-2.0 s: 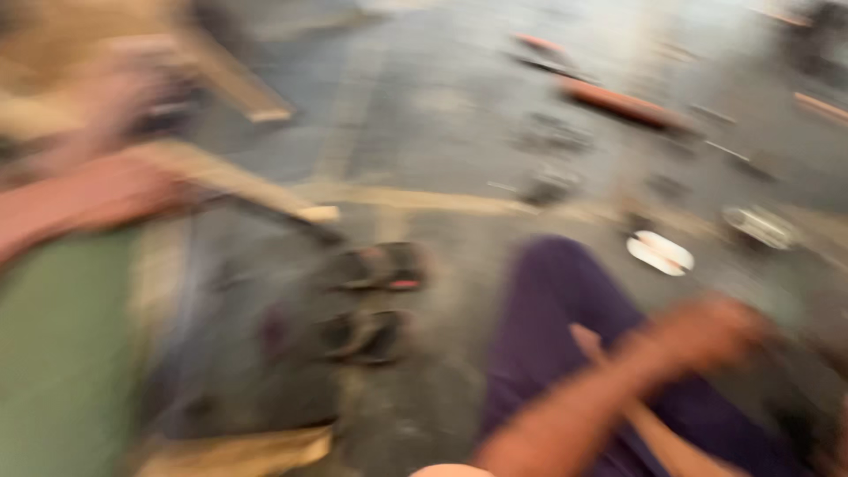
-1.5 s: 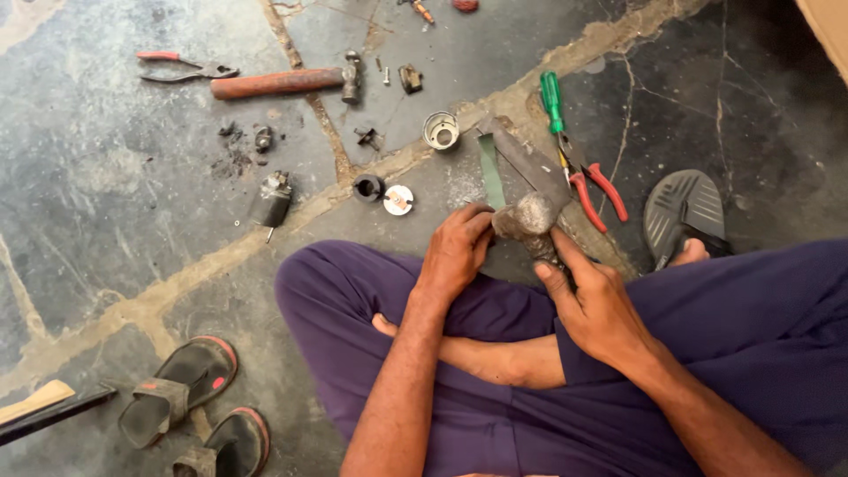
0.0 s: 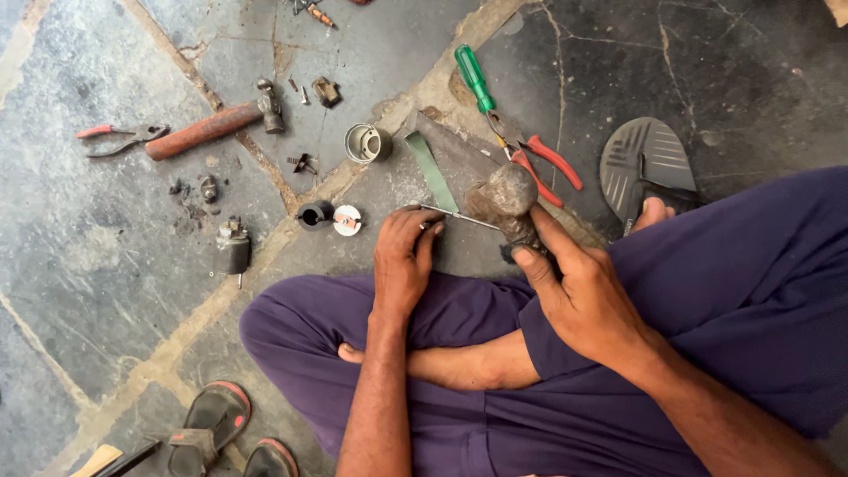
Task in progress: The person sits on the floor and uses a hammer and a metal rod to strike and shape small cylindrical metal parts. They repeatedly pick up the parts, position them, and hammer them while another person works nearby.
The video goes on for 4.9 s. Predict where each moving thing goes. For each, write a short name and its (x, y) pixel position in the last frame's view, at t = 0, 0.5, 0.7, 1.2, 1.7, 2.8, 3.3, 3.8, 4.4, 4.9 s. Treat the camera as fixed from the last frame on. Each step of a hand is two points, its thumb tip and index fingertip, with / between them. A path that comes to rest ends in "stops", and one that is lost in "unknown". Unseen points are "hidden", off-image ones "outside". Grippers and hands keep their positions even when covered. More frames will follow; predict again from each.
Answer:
metal-handled hammer: (513, 209) (510, 208) (508, 209) (502, 214) (493, 223) (516, 205) (502, 212) (490, 227) (467, 249) (472, 245)
dark cylindrical metal housing: (432, 227) (429, 230) (429, 230) (431, 229) hidden (434, 243) (448, 250) (444, 243) hidden hidden
short metal punch rod: (424, 225) (415, 221) (420, 218) (425, 219) (438, 221) (415, 226) (436, 229) (442, 233) hidden hidden
right hand: (520, 251)/(528, 199) (518, 249)/(527, 202) (516, 249)/(525, 201) (512, 251)/(522, 207) (504, 264)/(516, 217) (525, 246)/(536, 198) (513, 250)/(523, 202) (506, 269)/(515, 219) (488, 288)/(488, 236) (488, 276)/(494, 228)

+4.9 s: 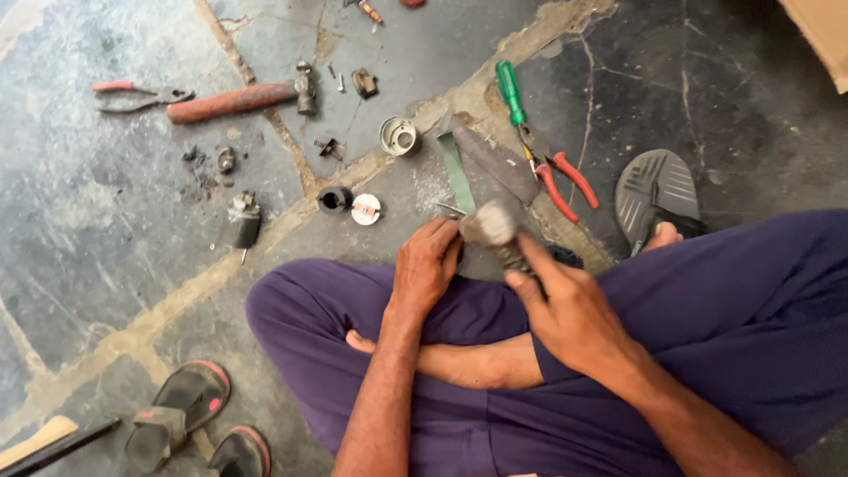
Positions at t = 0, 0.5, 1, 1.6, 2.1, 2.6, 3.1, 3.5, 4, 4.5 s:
metal-handled hammer: (500, 238) (554, 202) (560, 205) (558, 204) (556, 209) (556, 213) (549, 210) (538, 216) (520, 224) (474, 233)
dark cylindrical metal housing: hidden (454, 243) (441, 218) (428, 227) (443, 227) (442, 231) (442, 224) (443, 219) hidden hidden
short metal punch rod: hidden (433, 217) (399, 202) (400, 215) (450, 204) (431, 210) (439, 214) (448, 218) (449, 224) hidden
left hand: (464, 236)/(463, 224) (465, 231)/(429, 222) (445, 235)/(416, 213) (423, 232)/(412, 211) (451, 208)/(460, 199) (447, 212)/(450, 199) (453, 218)/(455, 205) (457, 225)/(455, 211) stops
right hand: (514, 269)/(522, 225) (561, 236)/(559, 192) (566, 237)/(564, 190) (566, 236)/(564, 190) (564, 239)/(561, 194) (564, 241)/(560, 197) (558, 241)/(556, 196) (545, 248)/(554, 204) (529, 259)/(539, 216) (494, 267)/(500, 221)

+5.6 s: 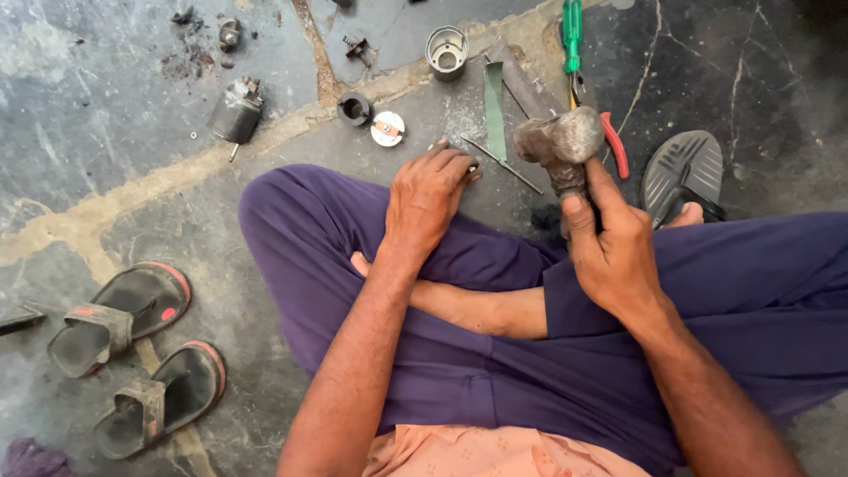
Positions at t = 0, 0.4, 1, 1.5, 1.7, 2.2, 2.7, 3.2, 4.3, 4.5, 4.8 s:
metal-handled hammer: (563, 156) (512, 172) (496, 173) (538, 166) (526, 170) (521, 175) (505, 178) (509, 183) (501, 187) (557, 181) (492, 194)
right hand: (567, 197)/(585, 151) (526, 213)/(540, 167) (517, 215)/(530, 172) (544, 205)/(560, 156) (536, 210)/(552, 164) (532, 214)/(547, 169) (521, 220)/(532, 173) (523, 216)/(535, 170) (517, 230)/(526, 176) (556, 235)/(578, 182) (507, 227)/(514, 181)

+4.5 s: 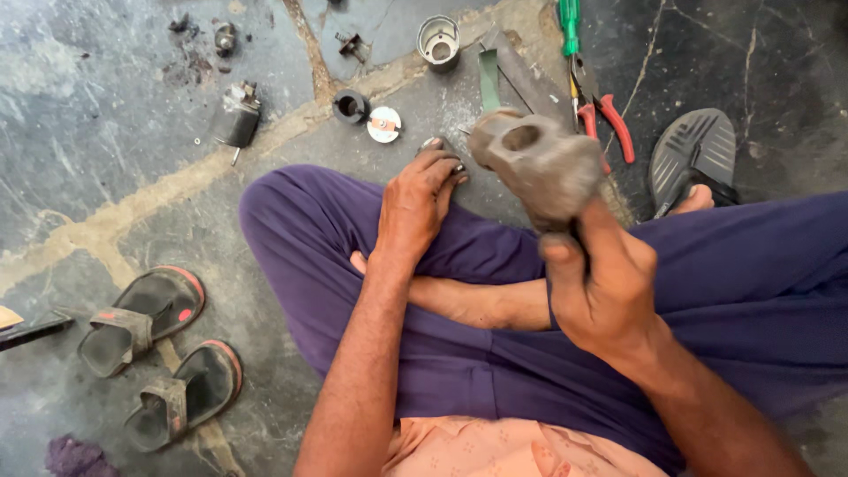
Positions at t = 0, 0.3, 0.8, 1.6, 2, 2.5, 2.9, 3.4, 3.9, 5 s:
metal-handled hammer: (546, 179) (484, 193) (549, 151) (538, 160) (535, 161) (507, 174) (524, 177) (543, 160) (518, 176) (562, 149)
dark cylindrical metal housing: (436, 150) (439, 160) (460, 145) (461, 140) (461, 139) (465, 137) (462, 138) (466, 142) (471, 140) (473, 136)
short metal punch rod: (458, 168) (463, 161) (471, 147) (471, 164) (482, 168) (482, 168) (481, 168) (481, 168) hidden (502, 154)
left hand: (460, 180)/(458, 166) (455, 187)/(459, 171) (474, 161)/(467, 146) (473, 173)/(473, 156) (474, 173)/(480, 154) (472, 172)/(477, 153) (472, 174)/(476, 154) (478, 174)/(482, 157) (480, 174)/(485, 155) (498, 166)/(496, 148)
right hand: (547, 233)/(567, 179) (500, 226)/(507, 178) (559, 189)/(572, 144) (551, 196)/(561, 150) (548, 197)/(559, 153) (523, 215)/(535, 165) (528, 220)/(542, 164) (550, 196)/(569, 148) (533, 217)/(547, 166) (569, 191)/(585, 143)

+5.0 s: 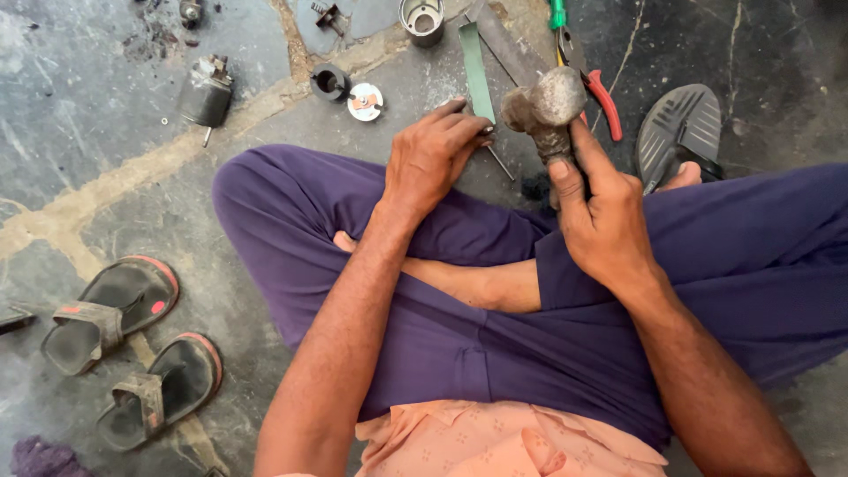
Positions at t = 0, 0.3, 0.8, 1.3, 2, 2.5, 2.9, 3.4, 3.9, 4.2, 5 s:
metal-handled hammer: (549, 119) (537, 126) (539, 123) (509, 141) (531, 130) (509, 134) (512, 136) (543, 122) (521, 133) (505, 136) (533, 119)
right hand: (555, 162)/(571, 112) (547, 167)/(563, 117) (551, 169)/(565, 119) (528, 185)/(543, 136) (541, 169)/(556, 122) (523, 177)/(537, 128) (533, 172)/(548, 125) (549, 165)/(565, 116) (535, 179)/(555, 133) (526, 177)/(545, 131) (546, 164)/(562, 114)

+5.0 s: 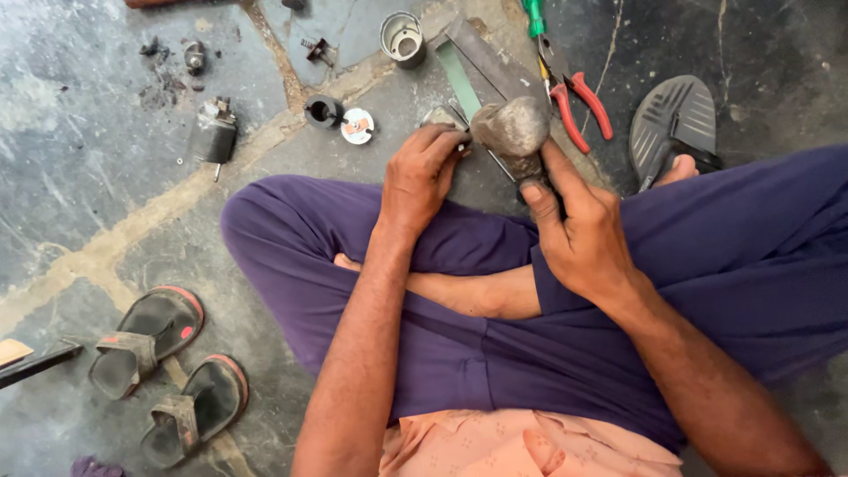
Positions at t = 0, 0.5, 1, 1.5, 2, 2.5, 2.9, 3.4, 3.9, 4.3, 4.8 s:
metal-handled hammer: (514, 142) (520, 139) (539, 128) (599, 127) (588, 136) (572, 142) (559, 149) (559, 146) (559, 145) (552, 147) (551, 146)
dark cylindrical metal housing: (440, 125) (440, 127) (449, 135) (456, 137) (431, 130) (432, 123) (430, 119) (449, 136) (463, 141) (470, 141) (464, 149)
short metal punch rod: (461, 147) (461, 143) (420, 135) (463, 134) (389, 135) (381, 132) (380, 132) (455, 121) (429, 138) (466, 124) (470, 151)
left hand: (460, 154)/(463, 137) (463, 151)/(460, 136) (433, 129)/(438, 124) (429, 152)/(452, 119) (461, 150)/(412, 98) (459, 146)/(404, 110) (448, 136)/(404, 92) (430, 156)/(437, 115) (438, 127)/(446, 124) (479, 131)/(482, 120) (478, 159)/(479, 143)
right hand: (531, 185)/(544, 133) (528, 182)/(547, 131) (547, 166)/(558, 120) (621, 120)/(586, 127) (605, 128)/(574, 134) (590, 132)/(569, 155) (585, 132)/(559, 159) (587, 129)/(559, 162) (583, 128)/(548, 161) (578, 129)/(546, 166) (574, 132)/(540, 161)

